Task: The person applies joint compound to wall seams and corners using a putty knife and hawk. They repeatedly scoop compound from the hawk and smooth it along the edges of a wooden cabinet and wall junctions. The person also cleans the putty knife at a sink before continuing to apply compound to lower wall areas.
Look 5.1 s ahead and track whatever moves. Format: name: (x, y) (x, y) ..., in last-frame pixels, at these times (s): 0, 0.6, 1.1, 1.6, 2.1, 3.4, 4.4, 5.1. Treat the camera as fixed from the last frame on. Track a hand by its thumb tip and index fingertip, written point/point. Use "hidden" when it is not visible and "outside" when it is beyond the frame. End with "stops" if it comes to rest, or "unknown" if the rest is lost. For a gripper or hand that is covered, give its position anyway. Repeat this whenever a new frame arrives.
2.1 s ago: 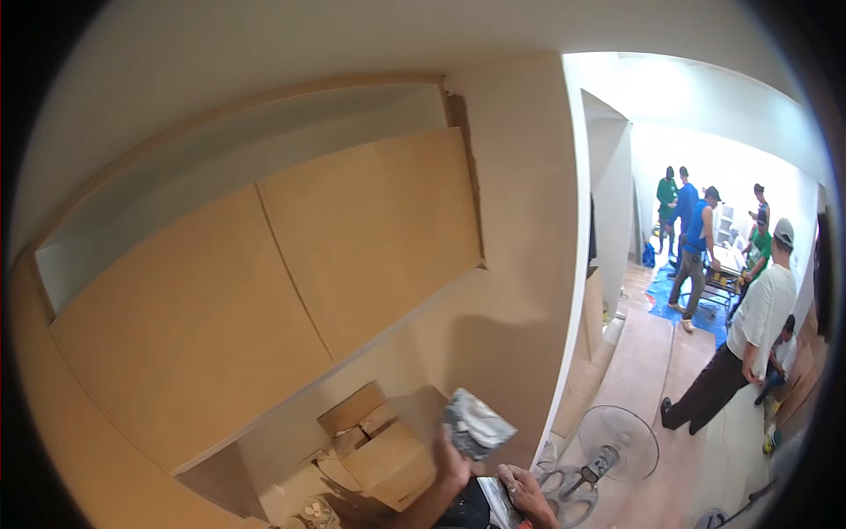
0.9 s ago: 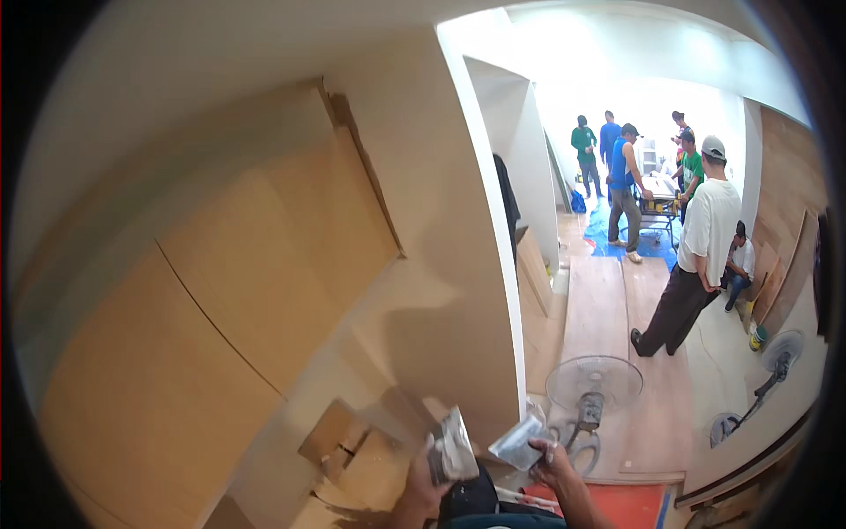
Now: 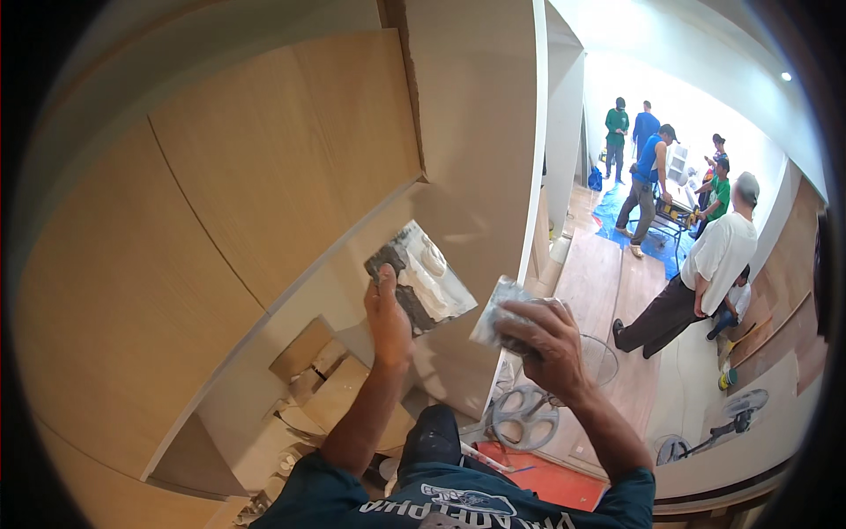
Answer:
wide metal scraper loaded with compound (hawk): (420, 278) (436, 260) (328, 332) (346, 326) (376, 302) (363, 302) (464, 275) (359, 404)
metal putty knife: (505, 315) (530, 276) outside outside outside (572, 11) (610, 155) outside
left hand: (392, 268)/(412, 260) (404, 257)/(407, 246) (294, 324)/(300, 311) (313, 318)/(324, 308) (341, 287)/(359, 275) (340, 281)/(355, 267) (440, 267)/(452, 247) (318, 390)/(331, 379)
right hand: (510, 343)/(500, 322) (532, 299)/(518, 285) (549, 8)/outside (523, 1)/outside (568, 16)/outside (581, 32)/(563, 9) (626, 159)/(630, 141) outside

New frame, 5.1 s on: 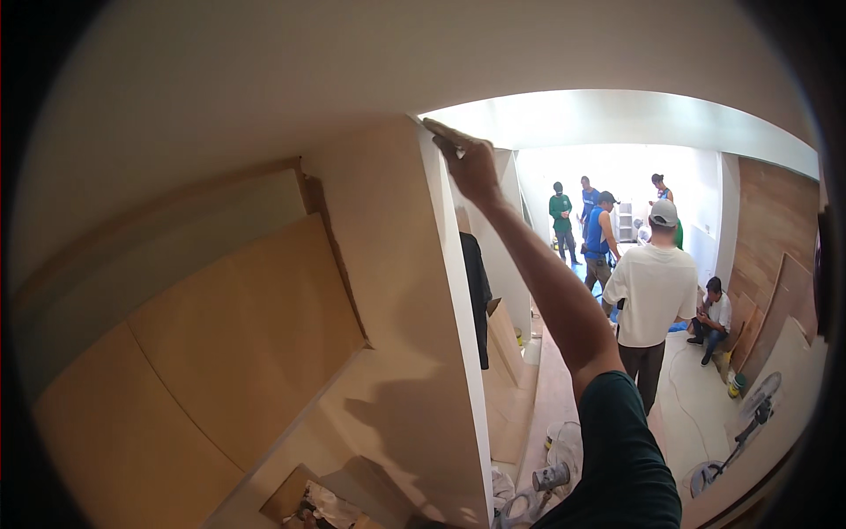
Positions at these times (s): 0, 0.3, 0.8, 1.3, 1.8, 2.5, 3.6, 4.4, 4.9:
wide metal scraper loaded with compound (hawk): (330, 509) (341, 495) (363, 489) (356, 495) (357, 496) (444, 470) outside outside (301, 526)
metal putty knife: (440, 130) (445, 175) (434, 149) (437, 139) (412, 193) (484, 477) (454, 496) (477, 508) (426, 492)
left hand: (294, 497)/(305, 490) (314, 485)/(326, 478) (339, 487)/(351, 478) (332, 490)/(341, 481) (330, 489)/(346, 482) (429, 464)/(445, 459) outside outside (296, 475)/(281, 459)
right hand: (441, 140)/(432, 122) (461, 185)/(444, 163) (442, 163)/(417, 148) (443, 156)/(411, 142) (423, 202)/(402, 185) (476, 479)/(473, 465) (459, 494)/(454, 496) (485, 506)/(480, 493) (417, 463)/(417, 463)

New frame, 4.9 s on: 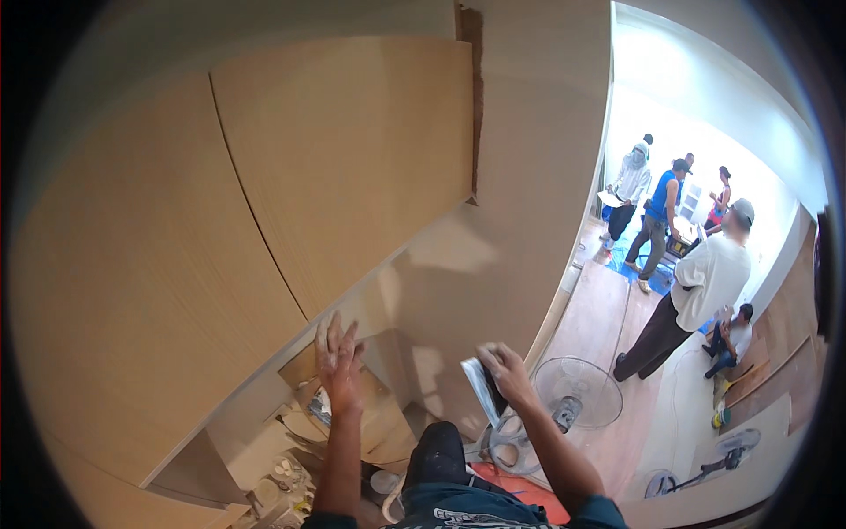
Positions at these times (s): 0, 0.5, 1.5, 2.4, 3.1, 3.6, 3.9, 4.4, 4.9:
metal putty knife: (484, 390) (507, 406) (507, 427) (522, 418) (505, 406) (512, 401) (513, 396) (546, 430) (605, 482)
wooden cabinet door with white inner face and hinges: (346, 161) (346, 161) (444, 199) (523, 168) (524, 171) (523, 167) (518, 159) (559, 195) (629, 294)
left hand: (347, 344)/(329, 321) (349, 322)/(350, 297) (485, 371)/(475, 345) (419, 148)/(421, 153) (426, 141)/(430, 149) (419, 76)/(422, 80) (410, 75)/(414, 75) (452, 103)/(436, 114) (513, 159)/(503, 155)
right hand: (486, 354)/(482, 354) (509, 366)/(503, 363) (483, 376)/(492, 318) (516, 351)/(532, 333) (508, 346)/(524, 338) (507, 341)/(524, 328) (508, 339)/(524, 328) (545, 370)/(559, 364) (618, 445)/(622, 436)

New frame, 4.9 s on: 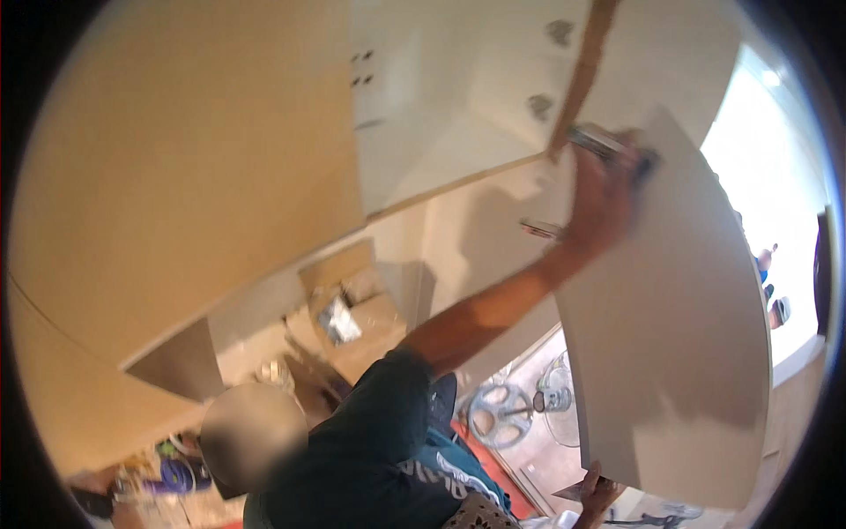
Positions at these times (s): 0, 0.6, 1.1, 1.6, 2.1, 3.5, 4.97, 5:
wide metal scraper loaded with compound (hawk): (337, 320) (337, 320) (337, 320) (337, 320) (337, 320) (335, 327) (428, 337) (428, 336)
metal putty knife: (574, 492) (513, 397) (470, 332) (403, 285) (400, 284) (532, 498) (465, 344) (469, 344)
wooden cabinet door with white inner face and hinges: (668, 324) (527, 392) (385, 288) (336, 264) hidden (382, 270) stops
left hand: (624, 148)/(611, 139) (446, 294)/(455, 301) (271, 269)/(271, 268) (223, 274)/(220, 268) (218, 286)/(217, 280) (316, 328)/(312, 328) (402, 324)/(407, 321) (401, 322)/(407, 318)
right hand: (598, 462)/(604, 454) (550, 439)/(554, 434) (455, 304)/(459, 295) (384, 268)/(394, 257) (385, 254)/(386, 238) (542, 476)/(529, 484) (468, 356)/(468, 342) (468, 362)/(471, 343)

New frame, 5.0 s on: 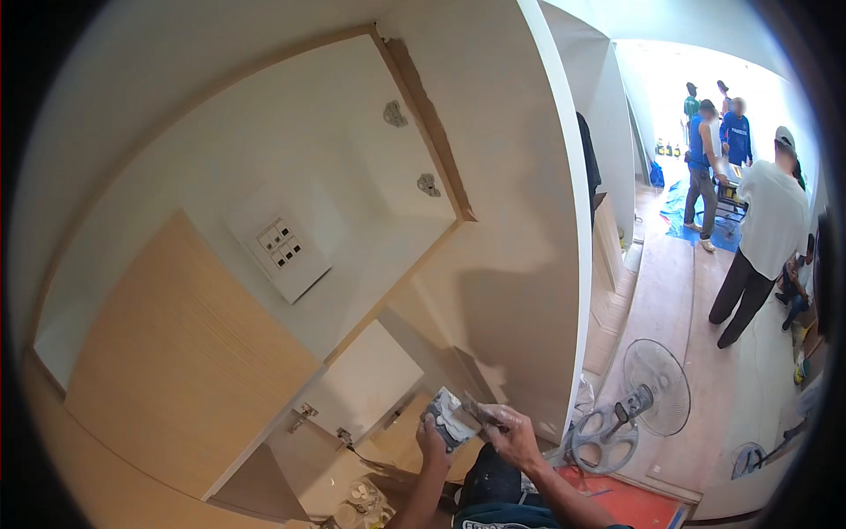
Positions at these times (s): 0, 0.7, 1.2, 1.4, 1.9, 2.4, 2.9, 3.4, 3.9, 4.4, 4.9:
wide metal scraper loaded with compound (hawk): (451, 419) (466, 423) (495, 399) (509, 400) (556, 392) (622, 401) (632, 411) (634, 414) (633, 412) (631, 412) (623, 414)
metal putty knife: (481, 413) (549, 417) (520, 481) (525, 480) (546, 480) (594, 475) (601, 481) (605, 479) (609, 482) (617, 481) (617, 480)
strip of masking tape: (422, 131) (422, 131) (422, 131) (422, 131) (422, 131) (422, 131) (397, 116) (402, 111) (435, 175) (467, 255) (478, 323)
left hand: (432, 415)/(439, 410) (449, 409)/(466, 403) (471, 402)/(481, 391) (485, 402)/(494, 393) (531, 390)/(543, 388) (433, 174)/(438, 186) (398, 115)/(391, 116) (406, 108)/(399, 116) (429, 179)/(427, 184) (461, 293)/(457, 293) (474, 372)/(470, 371)
right hand: (488, 428)/(483, 411) (563, 419)/(567, 408) (510, 445)/(503, 453) (517, 442)/(512, 452) (549, 435)/(549, 447) (610, 437)/(600, 450) (621, 443)/(612, 463) stops

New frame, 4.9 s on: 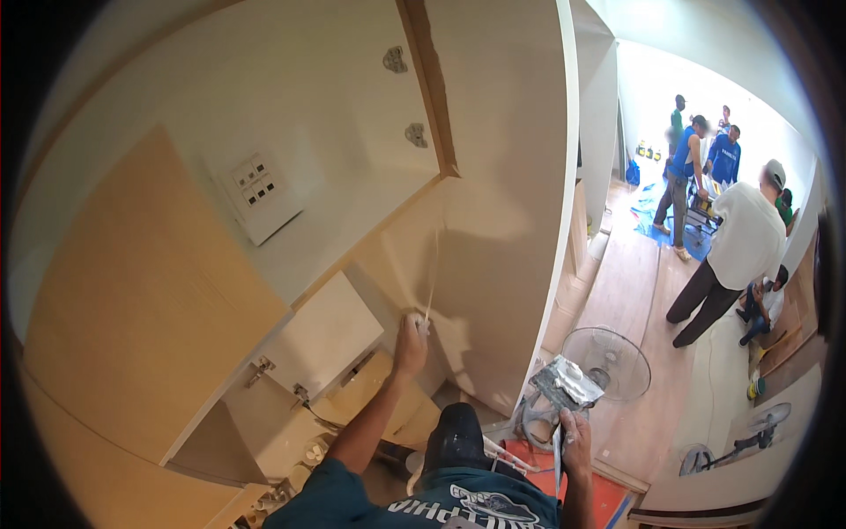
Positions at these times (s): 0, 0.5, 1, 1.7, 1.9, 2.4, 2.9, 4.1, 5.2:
wide metal scraper loaded with compound (hawk): (567, 386) (571, 391) (587, 389) (611, 400) (614, 400) (613, 399) (616, 402) (628, 420) (629, 418)
metal putty knife: (558, 450) (559, 457) (559, 458) (574, 459) (578, 458) stops
strip of masking tape: (432, 278) (397, 426) (439, 389) (444, 386) (457, 364) (431, 364) (420, 379) (491, 372) (517, 381)
left hand: (424, 325)/(420, 324) (370, 430)/(370, 428) (421, 392)/(426, 400) (433, 381)/(443, 378) (446, 380)/(453, 373) (438, 371)/(438, 381) (427, 381)/(425, 373) (496, 356)/(492, 375) (520, 382)/(524, 384)
right hand: (566, 411)/(559, 430) (566, 416)/(558, 431) (578, 415)/(565, 428) (600, 421)/(583, 433) (602, 421)/(586, 434) (602, 421)/(585, 433) (610, 426)/(596, 438) (616, 437)/(600, 443) (614, 434)/(600, 442)

